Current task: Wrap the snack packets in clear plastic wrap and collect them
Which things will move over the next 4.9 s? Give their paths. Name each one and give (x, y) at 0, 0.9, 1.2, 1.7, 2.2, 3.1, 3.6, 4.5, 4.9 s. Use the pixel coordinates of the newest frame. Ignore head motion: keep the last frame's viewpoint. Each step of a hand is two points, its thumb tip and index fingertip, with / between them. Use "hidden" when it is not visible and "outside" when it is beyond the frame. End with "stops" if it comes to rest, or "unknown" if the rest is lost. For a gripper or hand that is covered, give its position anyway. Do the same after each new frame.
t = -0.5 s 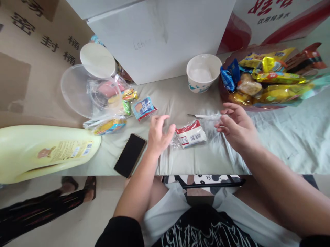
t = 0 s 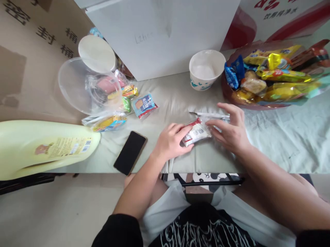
white and red snack packet: (195, 132) (188, 133) (185, 140) (188, 143) (187, 137) (201, 137) (213, 120) outside outside
blue snack packet: hidden (189, 123) (192, 130) (197, 130) (197, 126) (197, 119) (213, 111) outside (277, 77)
clear plastic wrap sheet: (205, 129) (200, 125) (203, 126) (187, 136) (190, 131) (190, 137) (194, 139) (186, 126) (185, 127)
left hand: (191, 145)/(192, 129) (182, 133)/(178, 124) (179, 129)/(174, 139) (170, 126)/(166, 136) (158, 117)/(171, 129) (170, 129)/(171, 137) (169, 124)/(168, 133) (161, 113)/(160, 130) (161, 112)/(161, 130)
right hand: (212, 125)/(207, 124) (212, 126)/(212, 126) (224, 118)/(225, 119) (196, 146)/(187, 141) unknown

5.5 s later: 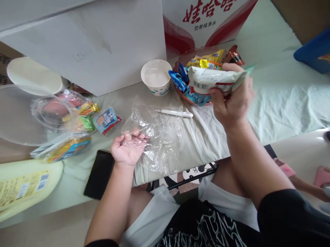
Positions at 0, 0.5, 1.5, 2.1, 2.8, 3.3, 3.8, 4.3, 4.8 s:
white and red snack packet: (217, 80) (232, 80) (204, 89) (261, 80) (210, 59) (208, 56) stops
blue snack packet: (199, 97) (199, 97) (199, 97) (199, 97) (199, 97) (199, 97) (185, 93) (184, 84) (183, 89)
clear plastic wrap sheet: (154, 137) (154, 137) (163, 138) (170, 146) (156, 142) (164, 136) (167, 136) stops
left hand: (122, 128)/(126, 146) (123, 129)/(127, 146) (130, 133)/(131, 144) (134, 133)/(132, 141) (138, 130)/(135, 138) (167, 147)/(170, 136) (166, 145)/(170, 137) stops
right hand: (213, 88)/(220, 70) (226, 94)/(243, 63) (202, 93)/(203, 79) (254, 92)/(275, 82) (217, 62)/(216, 59) (190, 87)/(187, 84) (187, 102)/(182, 91) (191, 89)/(191, 87) (188, 140)/(188, 140)

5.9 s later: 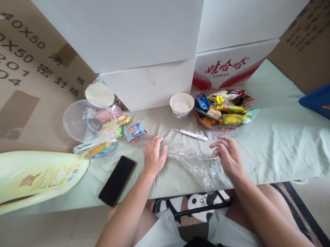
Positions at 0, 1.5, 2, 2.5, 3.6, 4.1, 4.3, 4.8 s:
clear plastic wrap sheet: (193, 158) (199, 155) (187, 148) (188, 155) (190, 179) (189, 158) (185, 151) (186, 153)
left hand: (163, 146)/(164, 140) (170, 152)/(167, 142) (154, 142)/(156, 143) (159, 141)/(156, 147) (171, 164)/(171, 160) (180, 161)/(182, 152) (179, 157)/(180, 153) (171, 156)/(175, 163)
right hand: (217, 143)/(217, 140) (222, 145)/(224, 143) (207, 148)/(209, 151) (217, 152)/(213, 159) (189, 174)/(187, 154) (190, 155)/(194, 155) (188, 161)/(188, 158) (194, 159)/(192, 161)

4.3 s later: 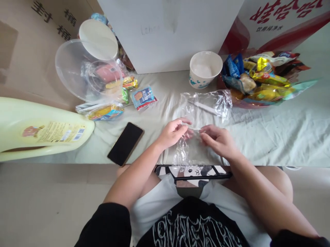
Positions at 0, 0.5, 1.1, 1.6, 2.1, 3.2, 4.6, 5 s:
clear plastic wrap sheet: (199, 123) (201, 125) (193, 132) (195, 134) (193, 126) hidden (294, 53) hidden
white paper cup with blue print: (205, 69) (205, 69) (205, 69) (205, 69) (205, 69) (205, 69) (291, 56) hidden
reddish tray of snacks: (262, 80) (262, 80) (262, 80) (262, 80) (262, 80) (262, 80) outside outside
left hand: (191, 128)/(192, 126) (184, 126)/(187, 134) (188, 130)/(182, 112) (187, 124)/(184, 126) (177, 125)/(179, 119) (180, 127)/(178, 129) (281, 68)/(274, 68) unknown
right hand: (200, 133)/(200, 131) (208, 133)/(205, 133) (202, 132)/(206, 117) (204, 128)/(204, 130) (204, 129)/(206, 134) (189, 53)/(196, 64) outside outside

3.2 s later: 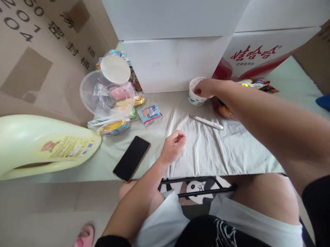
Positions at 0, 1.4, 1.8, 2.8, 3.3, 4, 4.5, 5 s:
white paper cup with blue print: (197, 92) (263, 81) hidden hidden hidden hidden hidden hidden
reddish tray of snacks: (242, 99) (308, 110) outside (307, 49) hidden hidden hidden hidden
white paper cup with blue print: (115, 69) (115, 69) (115, 69) (115, 69) (115, 69) (113, 71) (107, 74) (185, 72)
clear plastic bowl: (107, 95) (107, 95) (107, 95) (107, 95) (107, 95) (111, 95) (102, 83) (190, 114)
left hand: (186, 138)/(185, 140) (260, 89)/(255, 89) unknown
right hand: (189, 79)/(195, 87) (321, 134)/(314, 133) (328, 130)/outside (284, 65)/(295, 53) (232, 111)/(230, 94) (113, 80)/(118, 78) (110, 82)/(121, 78) (185, 96)/(188, 95)

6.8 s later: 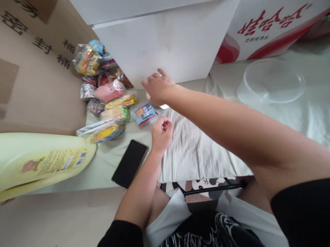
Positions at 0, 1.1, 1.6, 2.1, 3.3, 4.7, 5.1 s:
white paper cup with blue print: (162, 102) (192, 85) stops
clear plastic bowl: (271, 82) (254, 85) (244, 80) stops
plastic-wrapped blue and red snack packets: (144, 113) (144, 113) (150, 113) (184, 119) (177, 119) (184, 131) (185, 132)
slim white utility knife: (212, 118) (212, 118) (210, 122) (212, 128) (197, 126) (219, 117) (217, 116)
left hand: (170, 122)/(171, 125) (171, 121)/(172, 124) (152, 117)/(148, 110) (181, 122)/(173, 107) (181, 126)/(176, 110) (156, 120)/(158, 116) (169, 130)/(170, 127)
right hand: (150, 96)/(144, 89) (243, 103)/(238, 103) (207, 125)/(207, 122) (211, 132)/(209, 130) (199, 132)/(194, 127) (228, 128)/(226, 118) (215, 129)/(215, 131)

